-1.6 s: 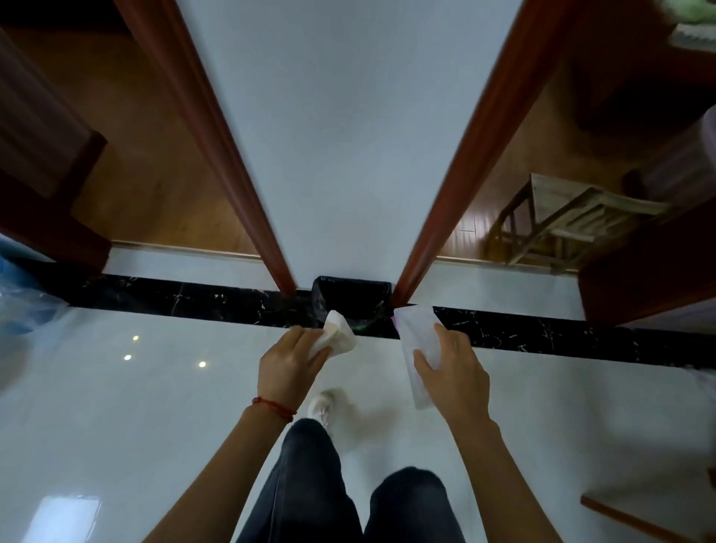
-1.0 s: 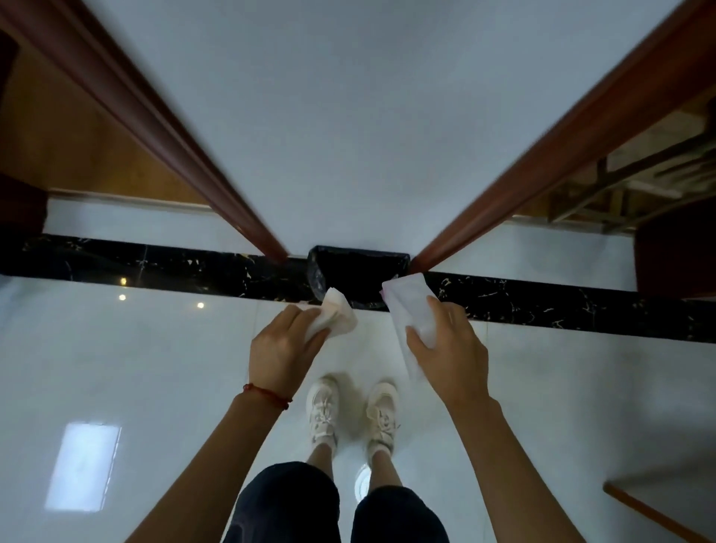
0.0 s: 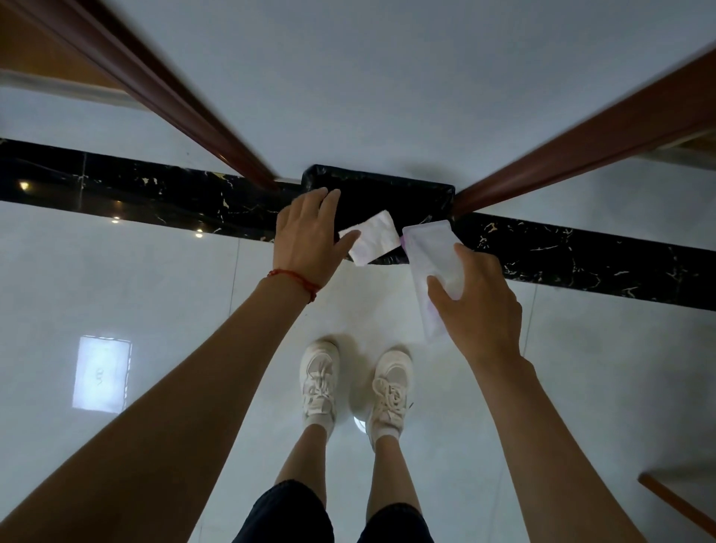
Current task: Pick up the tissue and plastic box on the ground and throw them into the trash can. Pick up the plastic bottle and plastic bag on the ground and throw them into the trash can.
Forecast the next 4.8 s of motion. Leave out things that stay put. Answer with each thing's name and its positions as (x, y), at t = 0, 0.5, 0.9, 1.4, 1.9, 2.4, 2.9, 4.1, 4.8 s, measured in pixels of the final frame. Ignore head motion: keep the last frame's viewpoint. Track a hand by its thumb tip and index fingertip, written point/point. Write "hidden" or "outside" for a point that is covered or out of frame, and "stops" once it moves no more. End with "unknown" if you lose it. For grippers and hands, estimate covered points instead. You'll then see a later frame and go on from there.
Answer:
white tissue: (371, 237) (363, 217) hidden hidden hidden hidden hidden hidden hidden
translucent plastic box: (434, 272) (397, 238) (367, 223) (387, 225) (387, 225) hidden hidden hidden hidden
left hand: (352, 229)/(332, 188) (328, 285)/(310, 247) (326, 267)/(307, 229) (323, 311)/(302, 252) (344, 495)/(328, 351) unknown
right hand: (433, 273)/(459, 241) (395, 234)/(417, 208) (390, 229)/(422, 194) (430, 286)/(469, 236) outside outside unknown

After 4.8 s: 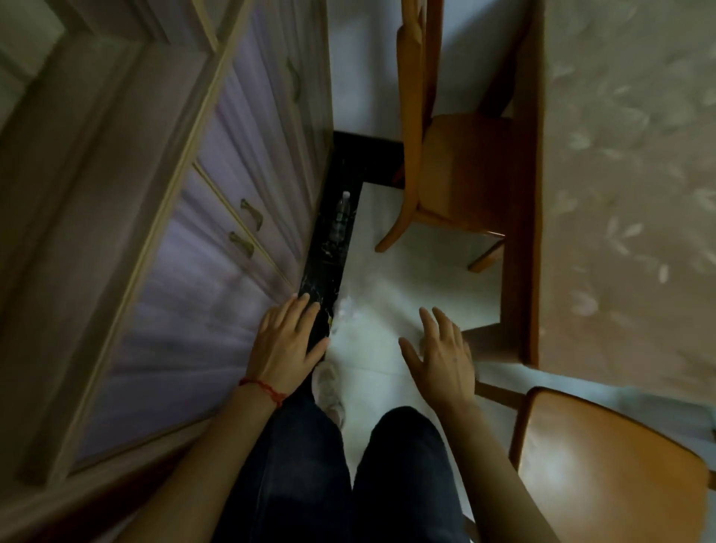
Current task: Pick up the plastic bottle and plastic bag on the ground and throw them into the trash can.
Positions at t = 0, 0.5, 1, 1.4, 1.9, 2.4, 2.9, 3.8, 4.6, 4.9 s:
thin clear plastic bag: (343, 310) (343, 310) (343, 310) (343, 310) (350, 301) (359, 260) (364, 245) (360, 240) (363, 247) (364, 256)
left hand: (326, 336)/(310, 317) (327, 285)/(313, 272) (330, 285)/(323, 269) (330, 284)/(322, 271) (330, 275)/(323, 263) (343, 245)/(336, 231) (345, 224)/(336, 212) (346, 228)/(336, 214) (343, 240)/(328, 228) (340, 250)/(324, 237)
right hand: (400, 337)/(423, 307) (374, 275)/(388, 258) (353, 279)/(362, 268) (341, 286)/(348, 276) (347, 280)/(348, 282) (357, 240)/(358, 242) (360, 221)/(362, 223) (363, 220)/(363, 222) (366, 230)/(366, 232) (367, 237)/(368, 237)

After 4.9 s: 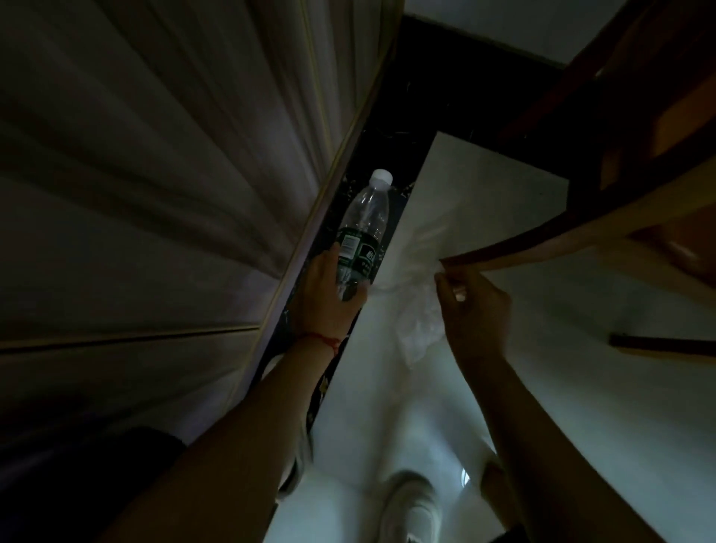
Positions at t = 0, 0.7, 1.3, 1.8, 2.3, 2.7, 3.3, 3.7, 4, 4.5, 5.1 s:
left hand: (365, 282)/(334, 244) outside unknown
right hand: (440, 272)/(442, 271) outside unknown

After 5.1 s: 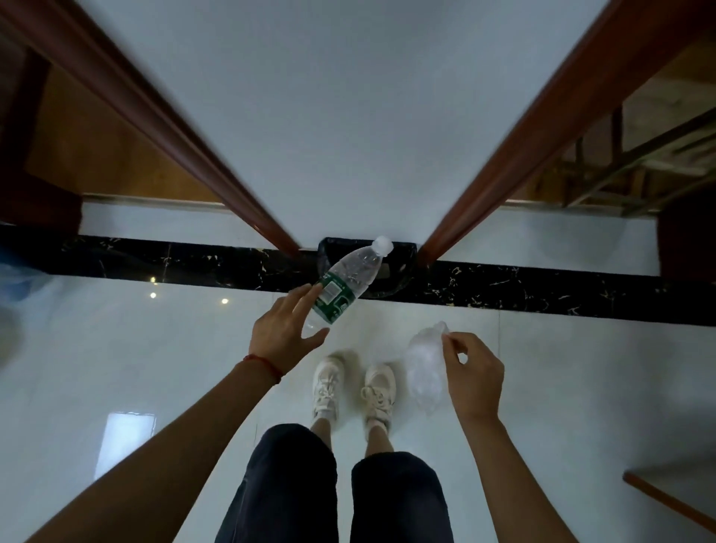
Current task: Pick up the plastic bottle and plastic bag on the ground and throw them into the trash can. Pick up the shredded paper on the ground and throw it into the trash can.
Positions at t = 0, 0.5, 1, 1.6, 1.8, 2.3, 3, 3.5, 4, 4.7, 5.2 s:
plastic bottle with green label: (343, 287) (364, 278) (392, 261) (392, 261) (392, 261) (392, 261) (392, 261) (392, 261) (392, 261) hidden hidden
thin clear plastic bag: (426, 365) (402, 344) (398, 334) (366, 279) (359, 268) (363, 259) (363, 259) (363, 259) (363, 259) hidden hidden
left hand: (324, 340)/(316, 293) (335, 287)/(349, 259) (337, 273)/(335, 246) (314, 298)/(302, 279) (307, 295)/(297, 275) (302, 313)/(292, 284) (310, 320)/(303, 287) (420, 431)/(413, 365) outside unknown
right hand: (446, 336)/(446, 339) (410, 318)/(413, 318) (400, 305)/(402, 304) (364, 249)/(367, 255) (364, 249)/(369, 247) (378, 290)/(397, 271) (458, 366)/(495, 344) outside outside outside outside

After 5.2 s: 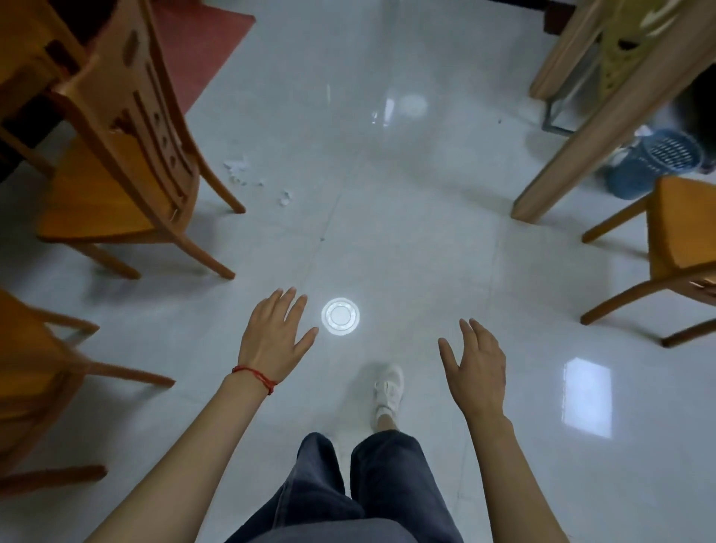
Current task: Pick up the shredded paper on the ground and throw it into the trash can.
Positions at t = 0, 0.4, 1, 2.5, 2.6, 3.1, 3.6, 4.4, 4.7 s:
left hand: (320, 316)/(296, 313) (393, 175)/(362, 191) (391, 42)/(366, 70) outside outside outside outside/(240, 36) (269, 144)/(272, 160) (276, 175)/(276, 187)
right hand: (443, 341)/(463, 322) (494, 205)/(511, 193) (470, 68)/(482, 62) outside outside outside (212, 7)/(199, 14) (250, 141)/(240, 144) (257, 172)/(248, 174)

